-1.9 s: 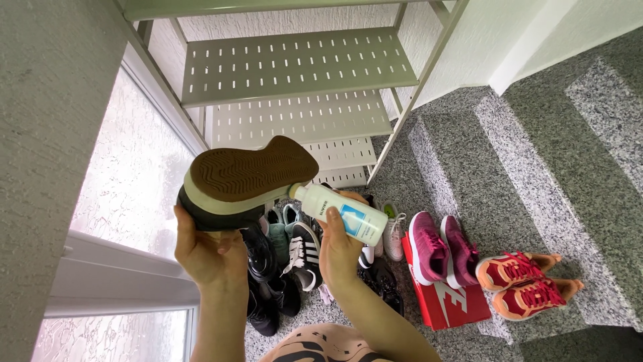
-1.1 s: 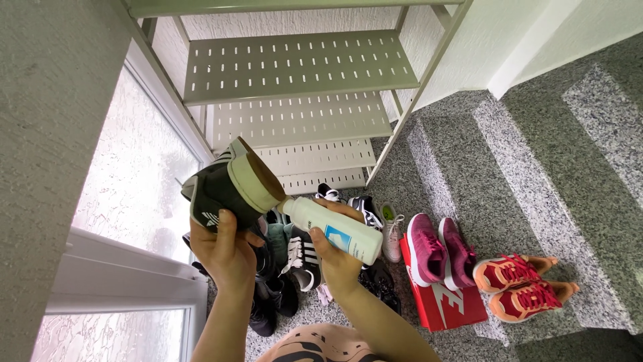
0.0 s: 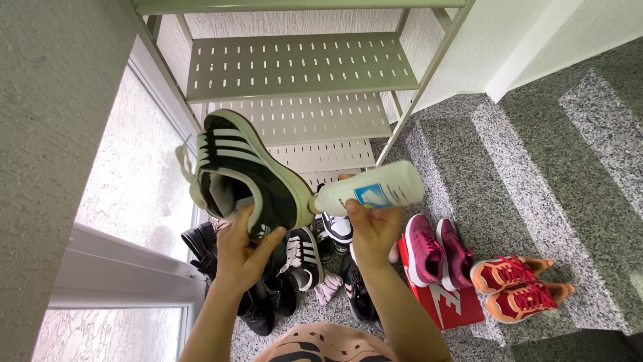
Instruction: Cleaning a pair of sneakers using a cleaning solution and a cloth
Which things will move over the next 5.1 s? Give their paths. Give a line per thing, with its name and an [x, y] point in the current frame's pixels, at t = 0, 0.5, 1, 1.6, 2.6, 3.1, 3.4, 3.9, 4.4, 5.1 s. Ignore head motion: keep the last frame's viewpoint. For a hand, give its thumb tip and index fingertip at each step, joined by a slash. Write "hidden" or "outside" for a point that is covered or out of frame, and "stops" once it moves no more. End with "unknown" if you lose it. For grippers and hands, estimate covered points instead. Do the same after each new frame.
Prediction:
black suede sneaker with white stripes: [246, 179] [274, 180] [289, 184] [304, 193] [303, 196] [300, 202] [301, 212] [308, 209] [296, 207] [300, 207]
white shoe cleaner bottle with blue label: [368, 190] [354, 167] [376, 146] [406, 118] [406, 94] [344, 98] [300, 115] [354, 104] [291, 115] [289, 119]
left hand: [282, 231]/[267, 210] [300, 260]/[293, 244] [293, 270]/[305, 257] [277, 269]/[297, 261] [263, 270]/[285, 260] [257, 268]/[277, 258] [262, 272]/[283, 260] [264, 273]/[285, 260] [269, 262]/[275, 261] [274, 260]/[278, 259]
right hand: [341, 206]/[374, 175] [339, 176]/[361, 155] [362, 152]/[394, 133] [395, 123]/[426, 107] [392, 102]/[420, 77] [332, 111]/[344, 96] [291, 133]/[307, 104] [338, 113]/[352, 100] [282, 134]/[298, 101] [277, 131]/[293, 103]

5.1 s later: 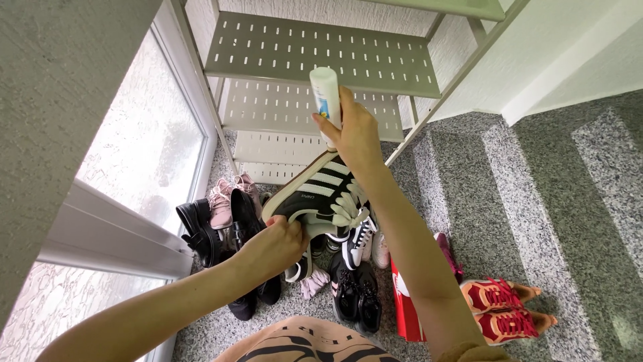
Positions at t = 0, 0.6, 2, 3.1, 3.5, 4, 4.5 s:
black suede sneaker with white stripes: [318, 196] [329, 183] [317, 162] [321, 154] [315, 149] [327, 155] [319, 145]
white shoe cleaner bottle with blue label: [327, 106] [280, 135] [353, 207] [376, 207] [417, 135] [380, 103] [344, 162]
left hand: [286, 244]/[290, 243] [298, 234]/[297, 235] [315, 225]/[321, 217] [305, 211]/[297, 203] [307, 200]/[286, 180] [324, 207]/[292, 178] [321, 204]/[286, 176]
right hand: [314, 116]/[334, 91] [276, 155]/[289, 125] [373, 202]/[345, 183] [390, 198]/[367, 187] [417, 131]/[405, 136] [358, 110]/[370, 107] [325, 169]/[341, 151]

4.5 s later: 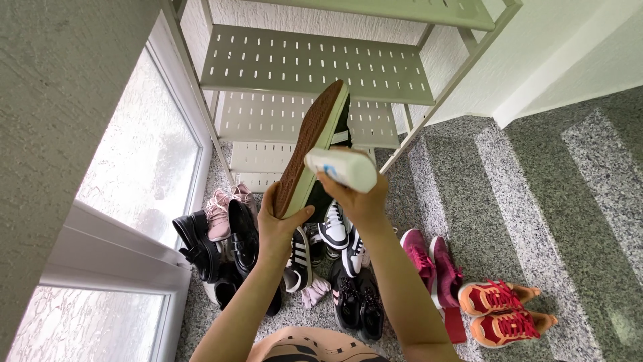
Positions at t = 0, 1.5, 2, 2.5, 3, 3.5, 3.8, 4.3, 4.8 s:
black suede sneaker with white stripes: [315, 151] [314, 147] [309, 142] [312, 149] [314, 154] [318, 161] [322, 169] [316, 175] [294, 176]
white shoe cleaner bottle with blue label: [341, 168] [386, 120] [331, 203] [389, 118] [431, 31] [452, 34] [452, 36] [414, 78] [365, 166]
left hand: [319, 210]/[283, 183] [318, 211]/[274, 178] [315, 207]/[271, 176] [316, 215]/[271, 180] [302, 224]/[269, 183] [300, 230]/[270, 186] [299, 238]/[273, 191] [287, 240]/[284, 205] [258, 232]/[273, 207]
right hand: [322, 175]/[337, 158] [365, 128]/[391, 112] [311, 205]/[328, 182] [366, 124]/[389, 106] [417, 36]/[411, 38] [429, 40]/[416, 52] [432, 39]/[419, 46] [404, 79]/[391, 83] [365, 157]/[355, 160]

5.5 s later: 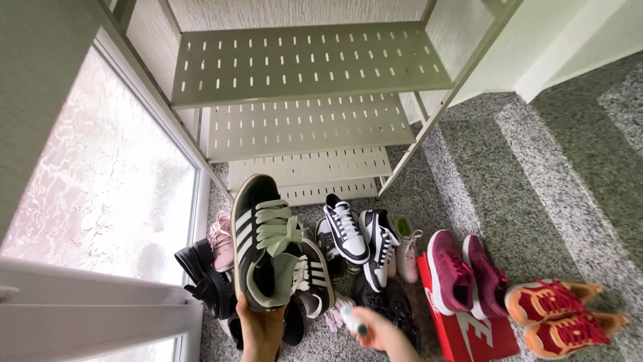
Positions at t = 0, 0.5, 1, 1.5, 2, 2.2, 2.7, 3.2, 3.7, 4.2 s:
black suede sneaker with white stripes: [263, 241] [270, 260] [273, 276] [271, 286] [288, 282] [293, 275] [272, 275] [258, 273] [262, 267] [269, 260]
white shoe cleaner bottle with blue label: [353, 321] [344, 336] [337, 349] [337, 350] [330, 346] stops
black suede sneaker with white stripes: [313, 279] [313, 279] [313, 279] [313, 279] [313, 279] [313, 279] [313, 279] [312, 275] [317, 274] [322, 269]
left hand: [243, 294]/[252, 271] [253, 304]/[260, 287] [253, 320]/[260, 302] [252, 330]/[262, 314] [264, 321]/[279, 307] [270, 313]/[283, 299] [283, 315]/[248, 294] [273, 312]/[236, 297] [276, 306]/[239, 291] [283, 297]/[246, 279]

